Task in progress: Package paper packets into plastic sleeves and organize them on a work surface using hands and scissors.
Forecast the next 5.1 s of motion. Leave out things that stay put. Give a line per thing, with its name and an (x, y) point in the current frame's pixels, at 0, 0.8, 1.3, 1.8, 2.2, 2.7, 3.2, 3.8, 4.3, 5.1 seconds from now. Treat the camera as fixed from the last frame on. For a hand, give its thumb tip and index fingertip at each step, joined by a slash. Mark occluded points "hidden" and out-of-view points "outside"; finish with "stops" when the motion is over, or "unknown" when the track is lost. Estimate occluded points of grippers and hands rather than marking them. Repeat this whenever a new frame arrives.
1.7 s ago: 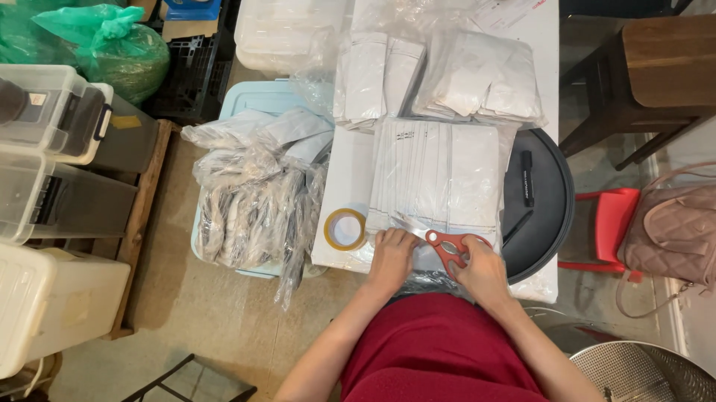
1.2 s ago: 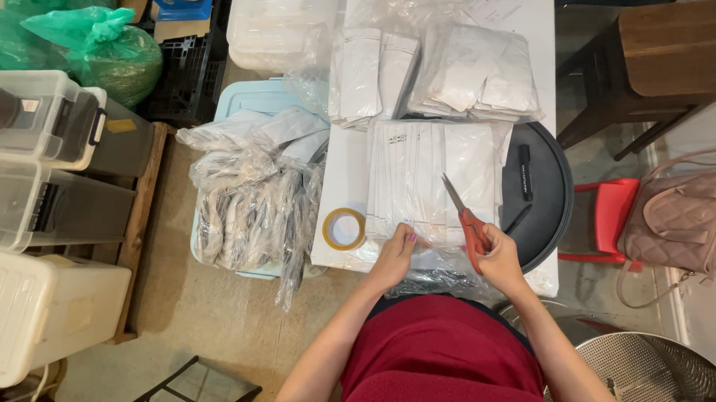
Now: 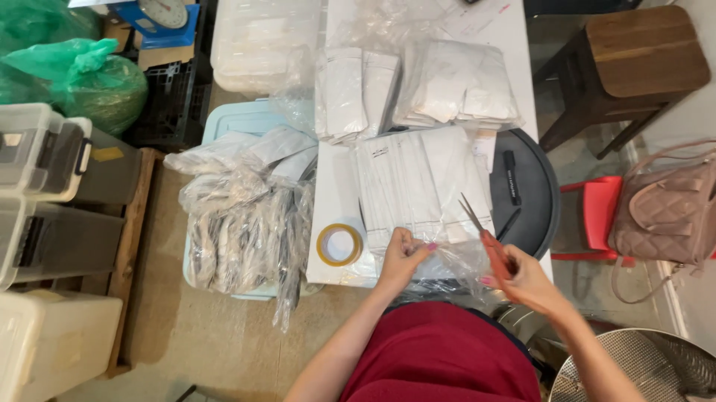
red-handled scissors: (488, 239) (468, 266) (468, 266) (551, 203) (522, 196) stops
strip of clear tape: hidden hidden hidden hidden hidden hidden hidden hidden (436, 236) (508, 133)
left hand: (428, 246)/(411, 244) (422, 256)/(411, 240) (421, 258)/(411, 238) (419, 264)/(416, 248) (411, 281)/(410, 274) (425, 295)/(419, 286) (424, 256)/(421, 259) (417, 254)/(418, 255) (413, 258)/(420, 262) (423, 270)/(423, 250)
right hand: (484, 282)/(496, 269) (481, 288)/(493, 288) (478, 288)/(483, 290) (541, 217)/(571, 237) (516, 222)/(537, 217) (436, 255)/(449, 243) (430, 242)/(429, 242) (432, 245)/(431, 248) (440, 235)/(440, 235) (534, 135)/(536, 127)

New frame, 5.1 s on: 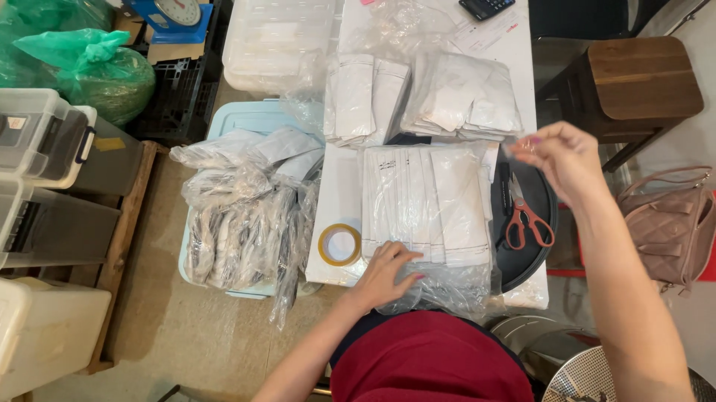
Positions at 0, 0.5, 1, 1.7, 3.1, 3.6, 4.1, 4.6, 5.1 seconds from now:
strip of clear tape: (510, 147) (551, 212) (572, 307) (525, 339) (345, 290) (344, 284) hidden hidden hidden
left hand: (422, 275)/(423, 256) (536, 237)/(523, 215) (561, 312)/(558, 309) (508, 337)/(504, 336) (355, 287)/(357, 288) (354, 285)/(350, 287) (350, 284)/(353, 291) (392, 293)/(419, 300) (379, 282)/(367, 273)
right hand: (534, 150)/(536, 143) (563, 211)/(567, 209) (599, 286)/(588, 290) (534, 328)/(538, 310) (342, 293)/(336, 281) (371, 296)/(369, 291) (498, 290)/(497, 287) (453, 327)/(467, 310) (450, 328)/(460, 279)

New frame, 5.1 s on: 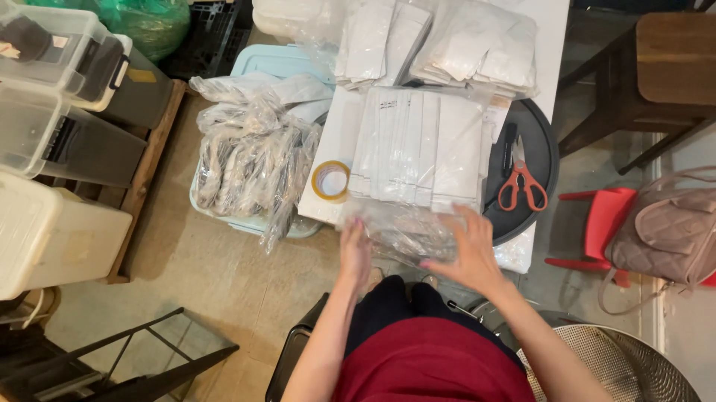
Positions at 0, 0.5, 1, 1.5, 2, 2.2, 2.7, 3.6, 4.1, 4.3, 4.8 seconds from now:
clear plastic bag of white paper packets: (418, 156) (434, 97) (426, 144) (427, 143) (424, 146) (422, 146) (419, 146) (418, 150) (419, 152) stops
left hand: (363, 215)/(355, 210) (513, 124)/(522, 125) (492, 249)/(488, 236) (431, 221)/(423, 216) (433, 197)/(428, 196) (433, 202)/(429, 195) (425, 209)/(426, 210) (408, 207)/(414, 207) (409, 210)/(415, 208) (423, 215)/(425, 216) (426, 221)/(423, 220)
right hand: (421, 263)/(439, 219) (471, 139)/(463, 114) (461, 222)/(465, 203) (461, 218)/(480, 204) (469, 220)/(471, 220) (470, 221)/(471, 220) (448, 207)/(437, 199) (433, 208)/(424, 210) (433, 205)/(437, 206) (438, 205)/(436, 207) (430, 215)/(415, 221)

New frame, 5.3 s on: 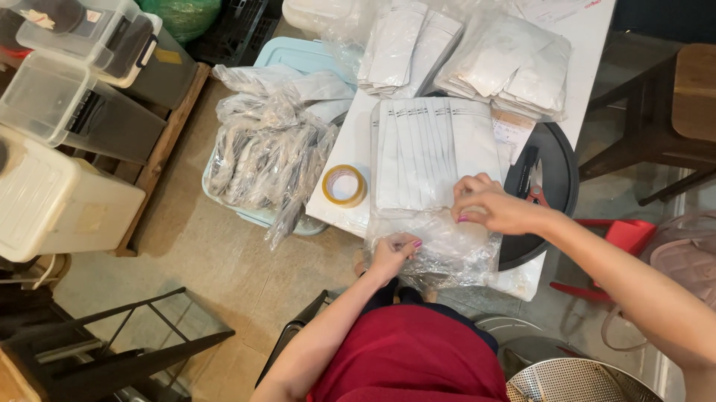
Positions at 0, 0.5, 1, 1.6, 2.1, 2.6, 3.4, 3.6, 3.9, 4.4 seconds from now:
strip of clear tape: (450, 217) (464, 145) (465, 105) (342, 240) (316, 227) (316, 219) (323, 217) (320, 216) (327, 220) hidden
left hand: (420, 243)/(421, 240) (415, 261)/(416, 260) (413, 261)/(411, 270) (353, 254)/(353, 248) (320, 238)/(321, 239) (323, 227)/(325, 227) (322, 219)/(320, 223) (318, 218)/(320, 224) (327, 220)/(330, 225) (339, 254)/(342, 252)
right hand: (460, 220)/(458, 224) (477, 136)/(474, 139) (465, 103)/(469, 86) (332, 227)/(328, 227) (309, 217)/(307, 197) (310, 209)/(306, 202) (318, 236)/(314, 228) (316, 246)/(314, 237) (341, 252)/(339, 244) (409, 280)/(408, 277)

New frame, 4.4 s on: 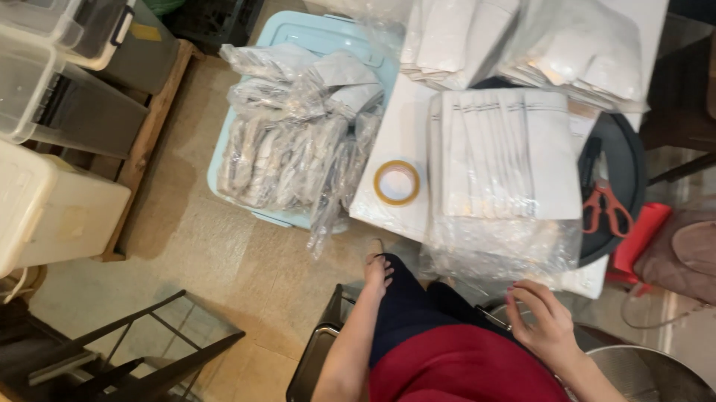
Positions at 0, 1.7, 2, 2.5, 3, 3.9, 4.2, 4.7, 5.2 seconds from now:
clear plastic bag of white paper packets: (507, 168) (531, 159) (564, 162) (518, 180) (493, 176) (495, 182) (497, 180) (484, 177) (467, 144)
left hand: (381, 257)/(384, 255) (646, 261)/(661, 275) (711, 310)/outside (676, 278)/(668, 283) (551, 259)/(545, 256) (507, 190)/(455, 180) (509, 186)/(464, 172) (480, 178)/(459, 166) (439, 138)/(425, 132)
right hand: (511, 297)/(511, 295) (600, 204)/(578, 172) (599, 200)/(586, 154) (513, 214)/(551, 156) (466, 214)/(517, 161) (503, 204)/(535, 172) (501, 202)/(549, 164) (533, 189)/(533, 190) (491, 163)/(498, 145)

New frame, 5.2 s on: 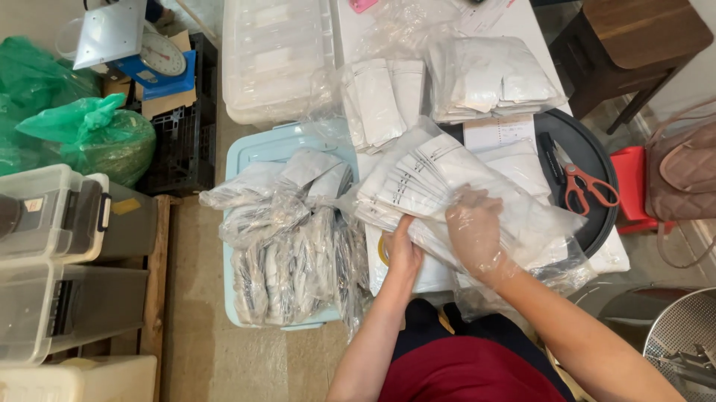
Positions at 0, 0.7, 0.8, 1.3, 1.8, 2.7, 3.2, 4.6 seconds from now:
clear plastic bag of white paper packets: (442, 199) (434, 128) (433, 123) (421, 123) (428, 118) (440, 117) stops
stack of white paper packets: (459, 188) (465, 113) (465, 105) (490, 114) (622, 202) (646, 224) (521, 210) (500, 218)
left hand: (417, 207)/(403, 205) (421, 139)/(396, 145) (420, 131)/(395, 137) (405, 132)/(385, 151) (407, 142)/(386, 143) (514, 217)/(527, 221) (497, 207)/(476, 195) (513, 207)/(461, 199)
right hand: (470, 207)/(467, 189) (476, 121)/(470, 117) (472, 118)/(466, 112) (477, 133)/(474, 127) (621, 208)/(617, 208) (636, 247)/(651, 232) (535, 203)/(550, 194) (497, 211)/(507, 194)

